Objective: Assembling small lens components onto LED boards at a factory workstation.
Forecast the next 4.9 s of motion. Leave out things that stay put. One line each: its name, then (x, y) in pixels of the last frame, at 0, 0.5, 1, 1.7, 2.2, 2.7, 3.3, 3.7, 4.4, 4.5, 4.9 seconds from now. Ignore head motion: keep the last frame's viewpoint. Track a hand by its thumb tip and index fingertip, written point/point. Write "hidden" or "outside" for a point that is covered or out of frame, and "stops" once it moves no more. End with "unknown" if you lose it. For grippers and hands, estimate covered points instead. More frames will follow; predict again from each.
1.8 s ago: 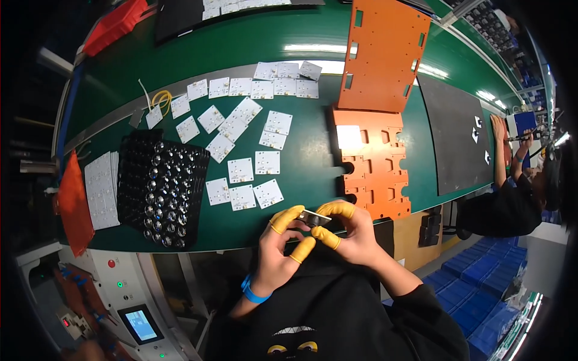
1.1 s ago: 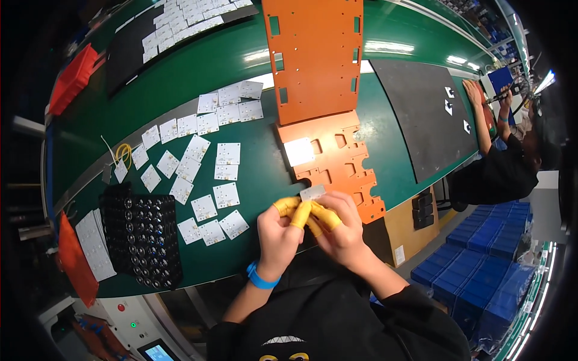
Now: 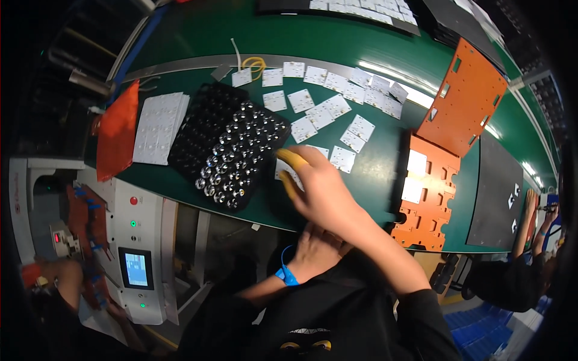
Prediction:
white square LED board: (320, 213) (303, 235) (341, 217) (390, 208) (399, 208) (387, 230) (405, 233) (407, 218) stops
small black round lens: hidden hidden (350, 233) (384, 218) (388, 219) (380, 235) hidden hidden hidden hidden hidden
left hand: (346, 239)/(346, 218) (302, 248)/(297, 249) (333, 235)/(331, 222) (365, 226)/(369, 209) (373, 226)/(380, 209) (380, 241)/(379, 227) (387, 244)/(386, 236) (390, 225)/(393, 225) (384, 229)/(395, 225) (386, 228)/(395, 222) (362, 221)/(356, 203)
right hand: (290, 178)/(285, 156) (247, 164)/(244, 150) (349, 247)/(357, 227) (379, 229)/(393, 219) (384, 229)/(397, 216) (385, 246)/(401, 227) (393, 249)/(405, 239) (389, 244)/(402, 228) (400, 246)/(403, 230) (403, 242)/(404, 227) (355, 205)/(352, 184)

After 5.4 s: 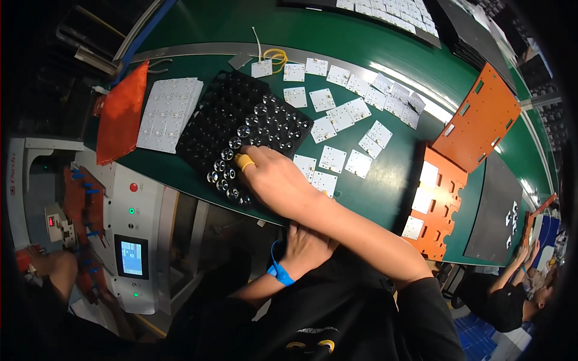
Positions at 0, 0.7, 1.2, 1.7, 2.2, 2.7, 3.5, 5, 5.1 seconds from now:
white square LED board: (324, 184) (363, 231) (411, 222) (416, 224) (402, 226) (399, 238) (436, 237) (444, 237) (444, 237)
white square LED board: (359, 163) (359, 163) (359, 163) (359, 163) (359, 163) (359, 163) (355, 176) (358, 216) (372, 216)
small black round lens: hidden (382, 234) (401, 232) (403, 232) (397, 228) hidden hidden hidden hidden
small black round lens: hidden hidden hidden hidden hidden hidden hidden (304, 236) (380, 240)
left hand: (338, 235)/(332, 211) (338, 247)/(350, 245) (385, 236)/(384, 222) (390, 235)/(397, 220) (386, 240)/(393, 223) (389, 249)/(399, 247) (354, 223)/(357, 193) (346, 234)/(347, 218) (359, 236)/(359, 207)
right hand: (248, 174)/(246, 162) (380, 242)/(385, 223) (397, 246)/(410, 229) (408, 237)/(406, 224) (407, 230)/(403, 218) (399, 251)/(396, 242) (437, 237)/(443, 227) (304, 251)/(308, 223) (376, 248)/(380, 222)

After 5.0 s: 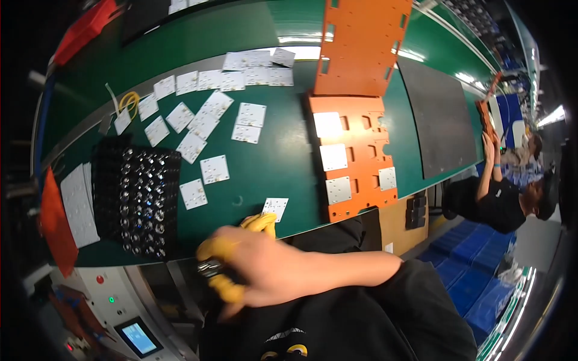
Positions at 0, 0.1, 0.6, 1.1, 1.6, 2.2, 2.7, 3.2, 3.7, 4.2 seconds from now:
white square LED board: (275, 209) (286, 204) (331, 200) (336, 205) (327, 226) (344, 208) (382, 153) stops
white square LED board: (246, 133) (246, 133) (246, 133) (246, 133) (246, 133) (246, 133) (262, 150) (289, 226) (261, 254) (252, 213)
small black round lens: (210, 268) (296, 232) (338, 207) (342, 205) (334, 224) hidden hidden hidden hidden hidden
left hand: (277, 230)/(266, 215) (287, 228)/(270, 201) (323, 216)/(319, 198) (327, 217)/(327, 200) (333, 228)/(332, 218) (329, 221)/(336, 211) (289, 186)/(275, 157) (286, 249)/(291, 237) (252, 257)/(251, 252) (253, 231)/(239, 217)
right hand: (220, 280)/(206, 254) (296, 241)/(283, 215) (339, 221)/(347, 199) (341, 216)/(353, 199) (340, 230)/(338, 215) (354, 212)/(349, 205) (387, 153)/(383, 156) (276, 172)/(270, 148) (149, 235)/(149, 228) (257, 220)/(243, 197)

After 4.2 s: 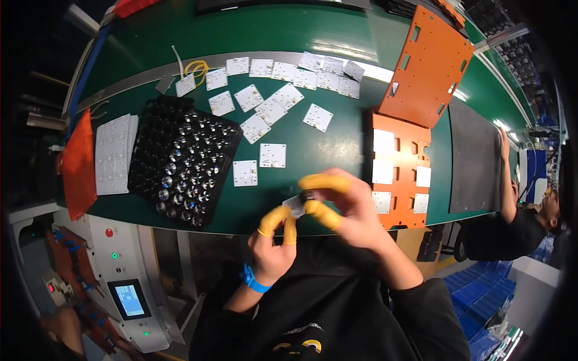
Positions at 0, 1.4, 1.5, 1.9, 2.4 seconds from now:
white square LED board: (296, 205) (367, 227) (367, 233) (358, 238) (423, 151)
left hand: (292, 222)/(283, 206) (352, 229)/(363, 226) (348, 236)/(362, 230) (336, 237)/(356, 235) (331, 218)/(334, 196)
right hand: (306, 211)/(299, 186) (365, 238)/(358, 221) (366, 241)/(360, 226) (360, 241)/(356, 236) (426, 156)/(422, 158)

